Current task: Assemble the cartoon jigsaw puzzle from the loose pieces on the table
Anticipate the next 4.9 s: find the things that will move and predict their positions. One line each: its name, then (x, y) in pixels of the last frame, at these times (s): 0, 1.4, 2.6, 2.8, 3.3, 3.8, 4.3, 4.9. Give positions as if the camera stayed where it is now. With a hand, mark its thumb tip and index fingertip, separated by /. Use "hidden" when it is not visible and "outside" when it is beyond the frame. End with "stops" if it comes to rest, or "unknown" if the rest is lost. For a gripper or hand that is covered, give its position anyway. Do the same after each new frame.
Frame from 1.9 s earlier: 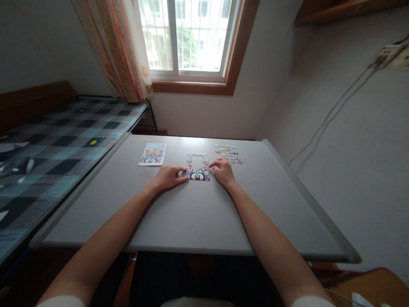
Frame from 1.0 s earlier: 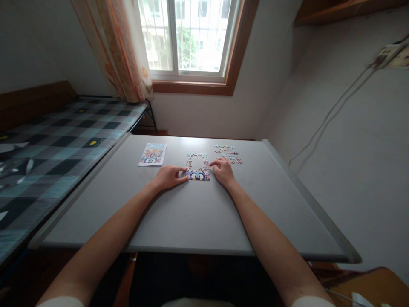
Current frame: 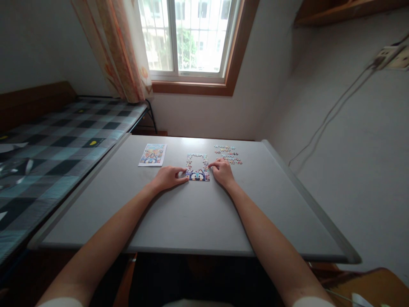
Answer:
right hand: (214, 166)/(208, 167) (204, 172)/(201, 169) stops

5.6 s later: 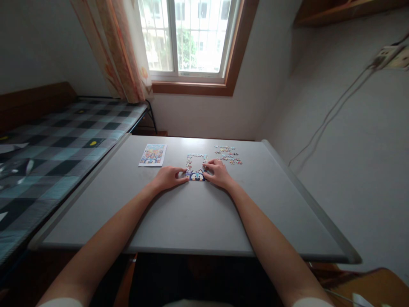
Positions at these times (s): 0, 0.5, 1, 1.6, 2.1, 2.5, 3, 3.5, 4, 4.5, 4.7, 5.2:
right hand: (204, 173)/(202, 168) (204, 173)/(202, 168) (226, 157)/(222, 152) (248, 159)/(247, 153) (246, 159)/(244, 154) (245, 160)/(243, 154) (249, 160)/(245, 154) (251, 160)/(248, 156) (236, 150)/(235, 149) (226, 149)/(224, 149) (233, 151)/(231, 150) (240, 156)/(239, 154)

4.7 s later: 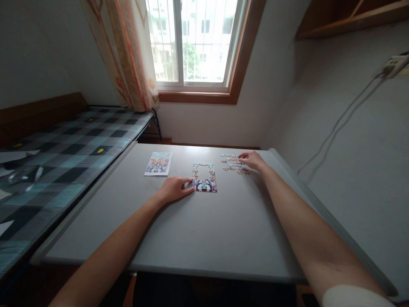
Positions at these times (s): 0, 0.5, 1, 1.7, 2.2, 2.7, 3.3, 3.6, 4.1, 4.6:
right hand: (239, 160)/(238, 159) (247, 165)/(246, 163) (237, 162)/(239, 162) (235, 162)/(238, 162) (235, 162)/(237, 161) (242, 158)/(243, 159) (237, 155)/(235, 155) (248, 158)/(246, 158) (253, 164)/(250, 163) (252, 168)/(248, 157)

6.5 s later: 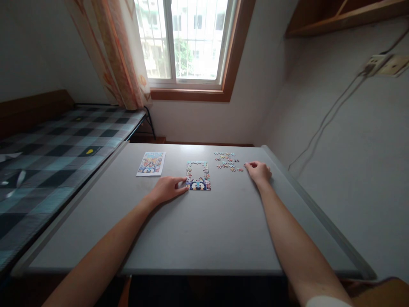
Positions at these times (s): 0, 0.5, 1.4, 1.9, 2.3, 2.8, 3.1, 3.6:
small colorful jigsaw piece: (245, 165) (246, 165) (246, 165) (245, 160) (218, 156) (202, 169) (199, 174) (198, 176)
right hand: (246, 164)/(248, 166) (246, 165)/(251, 165) (246, 166)/(249, 166) (247, 161)/(247, 158) (219, 156)/(219, 155) (203, 168)/(202, 168) (201, 173)/(199, 173) (200, 176)/(198, 175)

